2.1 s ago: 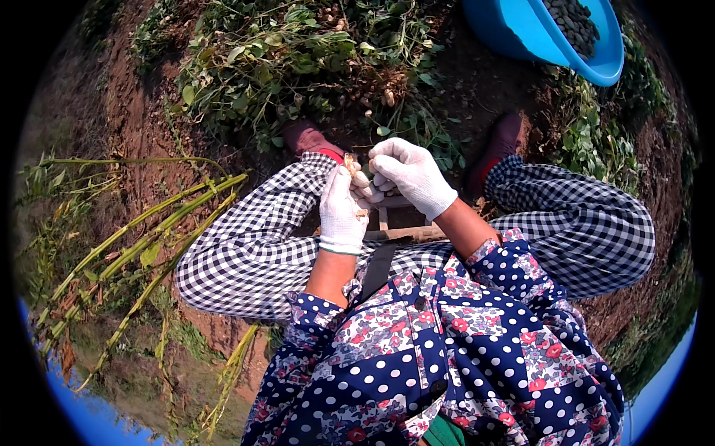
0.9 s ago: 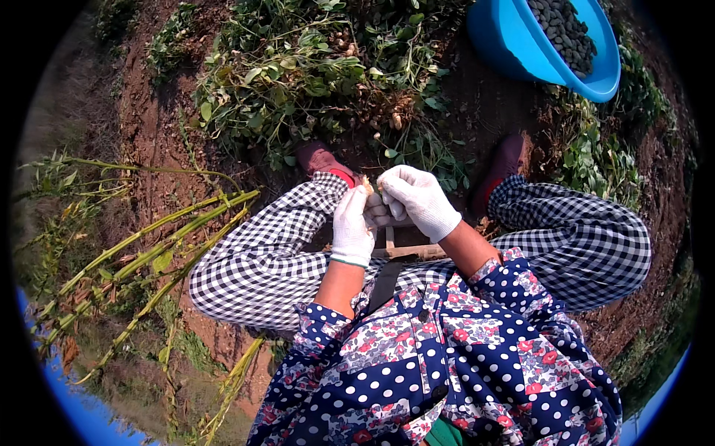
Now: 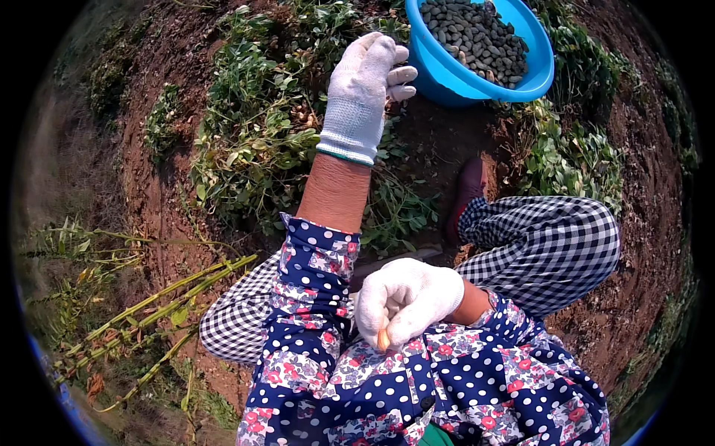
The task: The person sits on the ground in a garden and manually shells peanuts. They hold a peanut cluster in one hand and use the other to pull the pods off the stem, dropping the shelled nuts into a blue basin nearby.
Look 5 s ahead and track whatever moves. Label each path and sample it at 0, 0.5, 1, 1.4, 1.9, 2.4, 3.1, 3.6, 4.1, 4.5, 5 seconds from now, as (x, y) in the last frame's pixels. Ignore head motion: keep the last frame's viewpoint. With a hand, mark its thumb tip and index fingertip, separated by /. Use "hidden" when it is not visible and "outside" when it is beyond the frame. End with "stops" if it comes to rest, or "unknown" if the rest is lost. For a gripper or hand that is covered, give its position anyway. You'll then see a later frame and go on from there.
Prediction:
peanut plant with fibrous roots and pods: (391, 206) (378, 192) (358, 192) (341, 242) (333, 259) (336, 275) (349, 267) (351, 268) (353, 268) (350, 268) (341, 271)
left hand: (380, 44)/(384, 42) (359, 184)/(347, 185) (357, 206)/(358, 202) (314, 241)/(331, 225) (321, 248)/(324, 235) (320, 270)/(324, 257) (330, 268)/(329, 252) (337, 269)/(338, 256) (333, 269)/(329, 250) (337, 270)/(331, 254) (341, 285)/(340, 253)
right hand: (393, 342)/(371, 329) (478, 410)/(455, 415) (384, 232)/(364, 211) (344, 254)/(342, 245) (352, 260)/(358, 253) (336, 272)/(340, 277) (316, 426)/(307, 409) (394, 434)/(355, 421) (305, 421)/(285, 412) (387, 417)/(367, 408) (344, 260)/(334, 245)

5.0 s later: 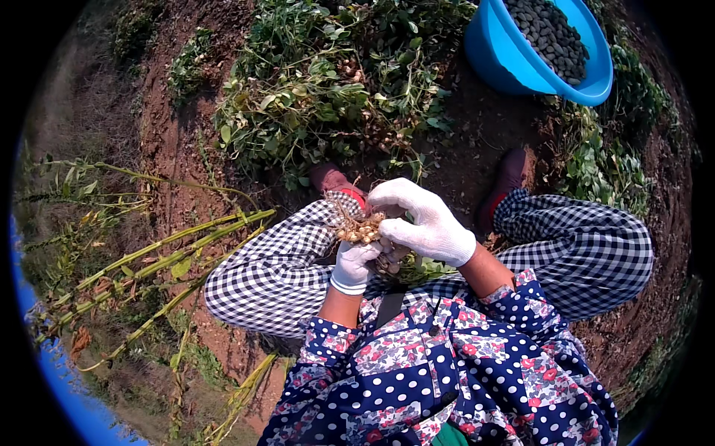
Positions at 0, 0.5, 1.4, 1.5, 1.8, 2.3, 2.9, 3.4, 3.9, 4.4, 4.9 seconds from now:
peanut plant with fibrous roots and pods: (374, 237) (393, 245) (376, 229) (376, 229) (372, 225) (376, 243) (393, 219) (384, 221) (389, 233) (389, 237) (392, 240)
left hand: (372, 254)/(377, 217) (387, 257)/(395, 226) (363, 227)/(379, 207) (363, 226)/(379, 206) (366, 218)/(381, 206) (366, 232)/(374, 233) (383, 205)/(381, 193) (392, 212)/(381, 201) (378, 221)/(385, 208) (374, 224)/(387, 212) (371, 234)/(381, 232)
right hand: (387, 226)/(378, 208) (403, 188)/(382, 201) (369, 228)/(371, 199) (368, 230)/(372, 195) (370, 223)/(375, 198) (392, 197)/(391, 212) (592, 53)/(565, 41) (387, 219)/(395, 205) (410, 189)/(404, 187) (384, 206)/(386, 205) (387, 215)/(396, 232)

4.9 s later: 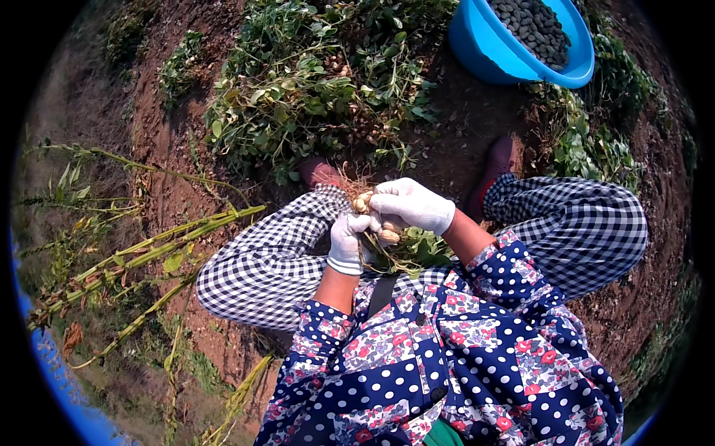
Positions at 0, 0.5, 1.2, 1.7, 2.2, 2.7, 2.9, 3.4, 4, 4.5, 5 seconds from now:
peanut plant with fibrous roots and pods: (382, 225) (380, 229) (373, 227) (355, 233) (372, 212) (360, 205) (361, 206) (367, 208) (368, 213) (379, 203) (339, 173)
left hand: (361, 220)/(371, 219) (361, 216)/(371, 207) (345, 200)/(353, 201) (333, 204)/(332, 200) (341, 206)/(347, 188) (329, 187)/(347, 177) (339, 186)/(353, 184) (366, 197)/(374, 193) (358, 197)/(366, 212) (366, 195)/(358, 196) (337, 145)/(328, 163)
right hand: (376, 199)/(385, 216) (370, 198)/(360, 192) (373, 196)/(370, 190) (392, 174)/(389, 198) (554, 50)/(534, 41) (376, 223)/(384, 216) (375, 227)/(381, 215) (374, 188)/(364, 179) (393, 153)/(390, 161) (507, 76)/(485, 71) (444, 92)/(435, 89)

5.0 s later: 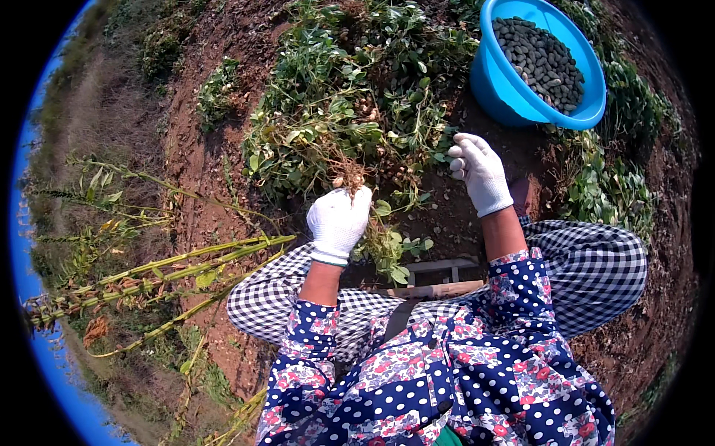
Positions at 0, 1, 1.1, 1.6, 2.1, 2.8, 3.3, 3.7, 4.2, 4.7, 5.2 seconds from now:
peanut plant with fibrous roots and pods: (366, 212) (413, 208) (380, 169) (239, 89) (239, 89) (239, 89) (239, 89) (239, 89) (239, 89) hidden hidden
leafy peanut plant with pod cluster: hidden hidden hidden (408, 175) (408, 175) (401, 201) (416, 252) (463, 273) (453, 252) (406, 230) (409, 216)
peanut vine with yellowish leaves: hidden hidden hidden hidden hidden (331, 138) (331, 138) (331, 138) (350, 196) stops
left hand: (365, 190)/(356, 205) (395, 195)/(390, 190) (356, 168)/(352, 162) (310, 185)/(318, 177) (422, 243)/(423, 235) (401, 222)/(419, 228) (419, 248)/(407, 228) (449, 282)/(451, 245) (351, 191)/(333, 198) (399, 250)/(386, 220) (362, 217)/(343, 200)
right hand: (462, 142)/(454, 139) (442, 183)/(428, 188) (475, 170)/(454, 167) (460, 153)/(447, 143) (543, 65)/(495, 48) (402, 188)/(402, 189) (423, 251)/(416, 251) (471, 273)/(464, 272) (494, 236)/(508, 213) (447, 184)/(449, 161) (413, 237)/(412, 224)

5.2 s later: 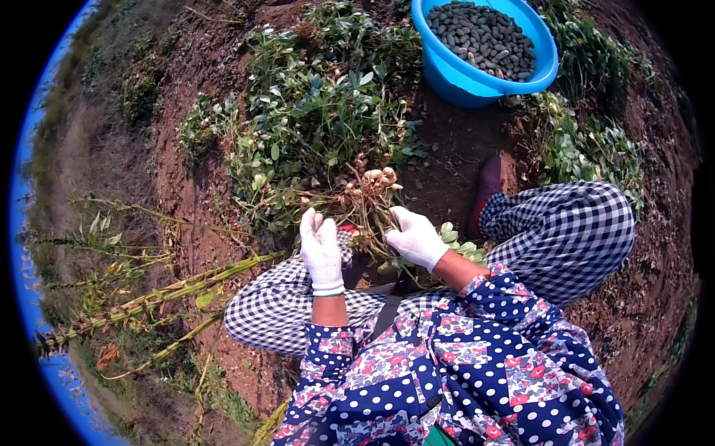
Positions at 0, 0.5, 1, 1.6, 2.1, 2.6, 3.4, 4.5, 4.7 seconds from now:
leafy peanut plant with pod cluster: (382, 212) (368, 240) (374, 257) (366, 271) (364, 264) (368, 270) (369, 267) (382, 252) (380, 248)
handful of peanut pods: hidden hidden hidden (376, 237) (385, 230) (394, 221) (383, 252) (503, 51) (471, 112)
left hand: (335, 220)/(317, 207) (358, 229)/(361, 217) (374, 249)/(372, 239) (334, 267)/(342, 254) (338, 263)/(352, 235) (342, 265)/(357, 238) (347, 258)/(361, 236) (360, 226)/(368, 218) (356, 226)/(360, 215)
right hand: (387, 231)/(386, 219) (387, 225)/(388, 218) (373, 238)/(381, 230) (375, 224)/(365, 227) (365, 246)/(372, 248) (391, 200)/(378, 219) (372, 236)/(377, 257) (519, 58)/(487, 47) (479, 91)/(463, 88)

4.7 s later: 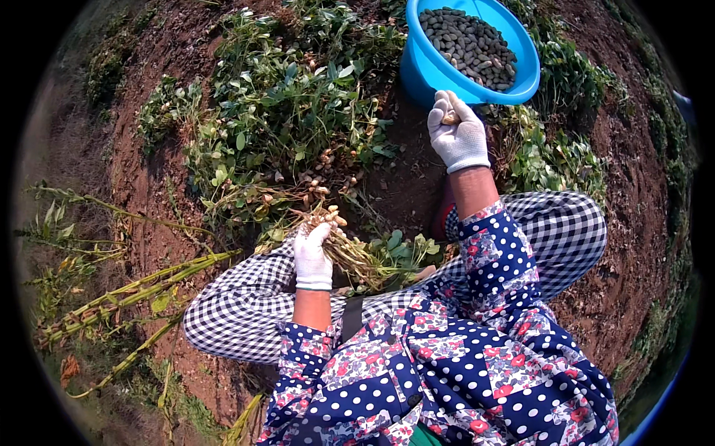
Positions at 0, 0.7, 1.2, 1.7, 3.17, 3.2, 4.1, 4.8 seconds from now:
left hand: (323, 224)/(327, 212) (319, 227)/(326, 211) (316, 226)/(327, 218) (310, 238)/(328, 224) (336, 242)/(331, 235) (326, 239)/(321, 231) (314, 205)/(307, 197) (381, 247)/(379, 245)
right hand: (461, 96)/(445, 91) (439, 94)/(456, 74) (341, 273)/(351, 253) (346, 228)/(335, 217) (380, 178)/(379, 183) (377, 178)/(376, 183) (481, 26)/(495, 27) (483, 49)/(487, 46)

